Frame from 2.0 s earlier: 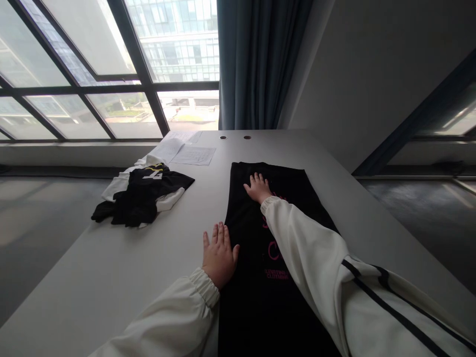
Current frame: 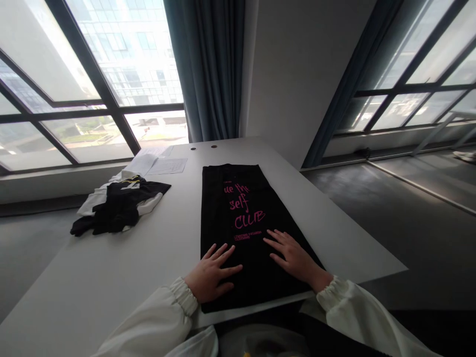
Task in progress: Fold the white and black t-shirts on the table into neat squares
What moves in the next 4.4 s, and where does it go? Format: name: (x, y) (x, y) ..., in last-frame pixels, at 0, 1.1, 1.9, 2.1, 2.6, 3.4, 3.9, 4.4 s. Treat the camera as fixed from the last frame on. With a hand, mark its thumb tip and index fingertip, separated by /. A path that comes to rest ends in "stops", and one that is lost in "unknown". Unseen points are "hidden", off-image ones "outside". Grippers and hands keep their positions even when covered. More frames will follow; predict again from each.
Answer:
left hand: (228, 287)/(244, 267) (225, 261)/(233, 253) (231, 253)/(231, 252) (259, 252)/(253, 248) (305, 257)/(318, 254) (275, 256)/(281, 255) (269, 262)/(277, 258) (265, 263)/(273, 259)
right hand: (272, 255)/(262, 240) (275, 250)/(267, 241) (297, 223)/(290, 213) (299, 219)/(293, 213) (295, 221)/(286, 212) (284, 212)/(279, 204) (264, 183)/(262, 179) (258, 178)/(256, 177)

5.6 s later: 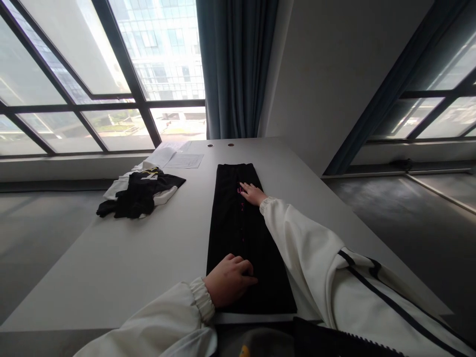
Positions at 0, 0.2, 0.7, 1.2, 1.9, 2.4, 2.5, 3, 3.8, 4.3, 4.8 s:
left hand: (249, 287)/(257, 284) (251, 289)/(260, 285) (239, 280)/(247, 256) (236, 276)/(244, 256) (233, 270)/(240, 251) (236, 227)/(236, 213) (237, 229)/(237, 214) (230, 209)/(228, 197) (226, 194)/(224, 186) (223, 180)/(223, 175) (221, 179)/(217, 172)
right hand: (239, 193)/(239, 183) (238, 194)/(240, 184) (240, 214)/(238, 200) (251, 269)/(242, 245) (258, 278)/(246, 249) (242, 193)/(245, 185) (239, 192)/(243, 184) (233, 183)/(235, 179) (232, 180)/(234, 171) stops

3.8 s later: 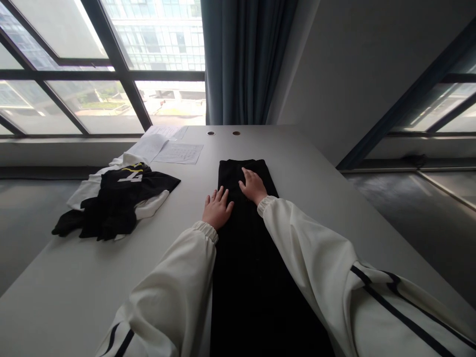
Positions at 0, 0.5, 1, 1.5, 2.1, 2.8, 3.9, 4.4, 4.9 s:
left hand: (232, 203)/(229, 190) (228, 182)/(228, 173) (225, 179)/(220, 170) (229, 169)/(221, 164) (241, 179)/(234, 171) (240, 176)/(234, 170) (250, 294)/(252, 264) outside/(258, 323) outside/(236, 345)
right hand: (240, 181)/(242, 169) (238, 183)/(240, 174) (241, 182)/(242, 173) (242, 182)/(242, 174) (245, 182)/(245, 171) (255, 216)/(253, 200) (264, 278)/(257, 252) (281, 310)/(267, 291) (304, 314)/(295, 308)

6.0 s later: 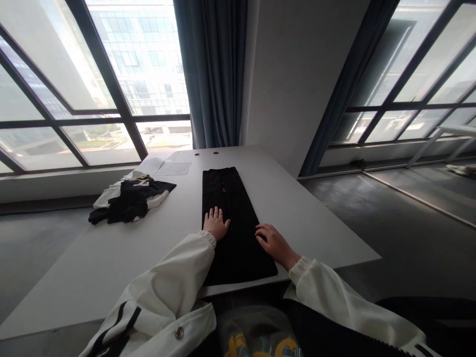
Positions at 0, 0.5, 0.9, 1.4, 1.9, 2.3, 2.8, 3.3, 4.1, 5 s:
left hand: (229, 221)/(222, 210) (228, 228)/(224, 216) (226, 213)/(221, 204) (228, 210)/(221, 202) (221, 198)/(215, 192) (208, 229)/(206, 216) (224, 256)/(233, 238) (226, 267)/(230, 261) (210, 288)/(217, 272) (201, 262)/(210, 256)
right hand: (258, 236)/(255, 237) (259, 237)/(255, 238) (259, 237)/(255, 238) (259, 236)/(255, 237) (260, 236)/(256, 236) (256, 228)/(250, 223) (228, 207)/(230, 198) (238, 236)/(234, 223) (260, 257)/(253, 250) (269, 252)/(255, 246)

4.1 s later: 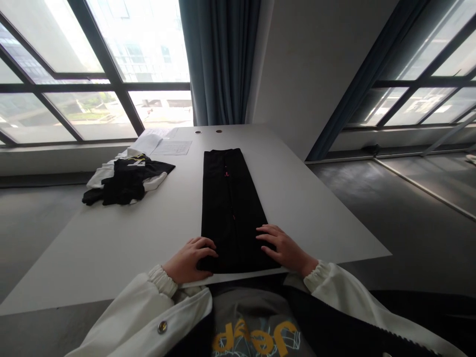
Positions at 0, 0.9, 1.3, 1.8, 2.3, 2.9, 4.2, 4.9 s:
left hand: (209, 275)/(217, 260) (200, 248)/(210, 242) (203, 260)/(217, 255) (204, 248)/(207, 244) (204, 212)/(206, 209) (208, 211)/(206, 206) (229, 221)/(223, 206) (215, 219)/(209, 204)
right hand: (262, 246)/(255, 238) (272, 242)/(258, 235) (269, 249)/(258, 245) (276, 242)/(282, 250) (266, 205)/(265, 212) (259, 209)/(261, 209) (241, 219)/(244, 204) (246, 216)/(247, 203)

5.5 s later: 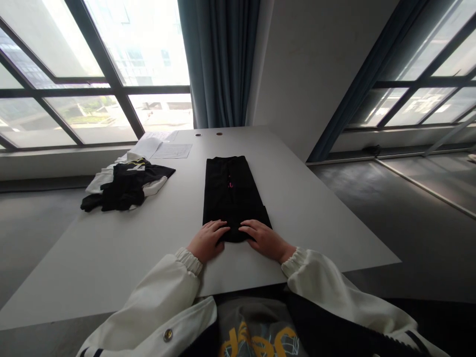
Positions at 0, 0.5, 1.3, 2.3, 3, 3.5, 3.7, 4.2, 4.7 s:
black t-shirt with pink lettering: (233, 197) (232, 198) (233, 208) (234, 215) (234, 216) (233, 209) (234, 207) (237, 219) (237, 226)
left hand: (220, 242)/(231, 229) (200, 242)/(214, 233) (240, 250)/(248, 234) (217, 183)/(216, 176) (208, 168)/(206, 165) (207, 164)/(205, 162) (205, 164)/(202, 161) (204, 188)/(204, 184) (207, 203)/(215, 197)
right hand: (249, 239)/(236, 230) (277, 236)/(256, 229) (251, 232)/(242, 220) (244, 179)/(242, 175) (243, 167)/(240, 165) (246, 165)/(244, 160) (250, 166)/(247, 161) (258, 185)/(254, 185) (259, 200)/(249, 191)

